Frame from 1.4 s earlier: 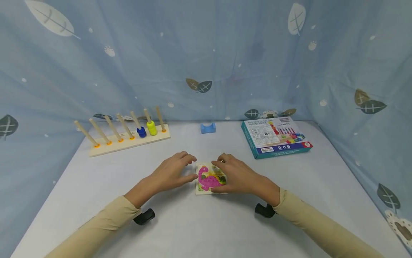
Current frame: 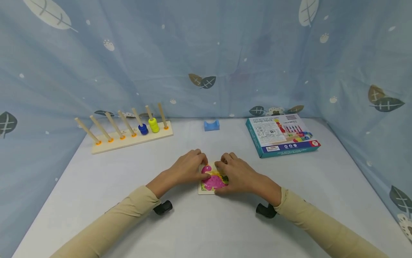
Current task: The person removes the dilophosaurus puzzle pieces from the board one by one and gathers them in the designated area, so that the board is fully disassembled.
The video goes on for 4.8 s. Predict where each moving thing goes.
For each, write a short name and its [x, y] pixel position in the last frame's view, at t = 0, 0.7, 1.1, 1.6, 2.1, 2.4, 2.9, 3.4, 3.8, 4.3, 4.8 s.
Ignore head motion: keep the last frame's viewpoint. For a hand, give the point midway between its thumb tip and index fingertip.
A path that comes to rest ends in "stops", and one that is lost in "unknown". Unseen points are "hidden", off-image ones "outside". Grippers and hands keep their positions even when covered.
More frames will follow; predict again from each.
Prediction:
pink dinosaur head puzzle piece: [206, 168] [206, 169] [206, 169] [207, 168] [207, 169] [207, 169] [207, 168] [207, 168] [207, 168] [205, 168] [191, 165]
left hand: [206, 172] [205, 173] [206, 173] [206, 173] [206, 172] [206, 171] [209, 172] [208, 174] [209, 173] [205, 172] [191, 168]

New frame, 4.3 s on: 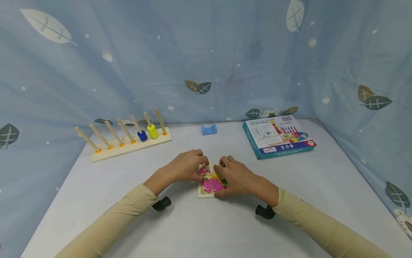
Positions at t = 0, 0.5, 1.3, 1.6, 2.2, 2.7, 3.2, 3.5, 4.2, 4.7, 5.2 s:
pink dinosaur head puzzle piece: [203, 171] [189, 168] [165, 163] stops
left hand: [204, 174] [190, 171] [165, 166] [163, 166] [162, 166] [161, 167] [181, 163] [198, 167] [209, 172] [209, 174] [215, 171]
right hand: [213, 186] [215, 185] [215, 184] [215, 183] [216, 183] [218, 185] [220, 182] stops

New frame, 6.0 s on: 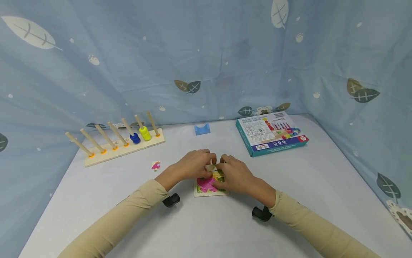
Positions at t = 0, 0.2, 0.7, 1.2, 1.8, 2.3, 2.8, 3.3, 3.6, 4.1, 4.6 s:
cream puzzle piece with pink spot: [211, 168] [212, 168] [212, 168] [211, 168] [204, 163] [182, 158] [172, 162] [171, 163] stops
left hand: [212, 171] [213, 171] [212, 171] [208, 170] [202, 164] [180, 159] [169, 162] [168, 164] [171, 163] [191, 164] [209, 166]

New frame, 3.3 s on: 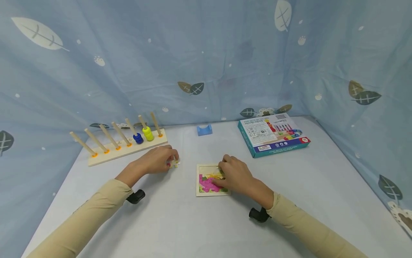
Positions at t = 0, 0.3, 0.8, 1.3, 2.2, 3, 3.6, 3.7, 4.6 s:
left hand: [171, 164] [174, 163] [194, 165] [211, 166] [217, 168] [219, 168] [219, 169] [219, 169] [213, 171]

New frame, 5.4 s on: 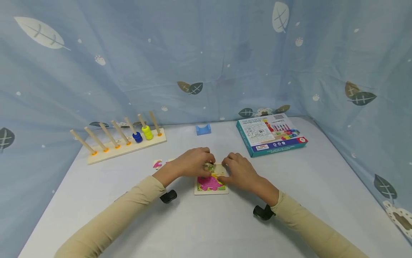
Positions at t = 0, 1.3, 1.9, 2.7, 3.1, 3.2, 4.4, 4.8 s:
green foliage corner puzzle piece: [210, 168] [185, 161] [186, 162] hidden hidden hidden hidden hidden
left hand: [211, 171] [187, 165] [186, 166] [196, 169] [202, 174] [202, 175] [206, 180] [206, 179]
right hand: [219, 175] [210, 184] [213, 182] [207, 185] stops

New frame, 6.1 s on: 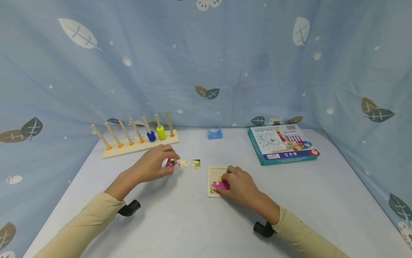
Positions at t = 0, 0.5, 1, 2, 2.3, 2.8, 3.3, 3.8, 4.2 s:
pink dinosaur neck puzzle piece: [171, 163] [167, 171] [167, 173] hidden hidden [167, 175] stops
left hand: [174, 166] [168, 175] [168, 179] [181, 177] [195, 177] [214, 178] [223, 182] [226, 183] [226, 184]
right hand: [218, 189] [218, 189] [218, 189] [224, 188] stops

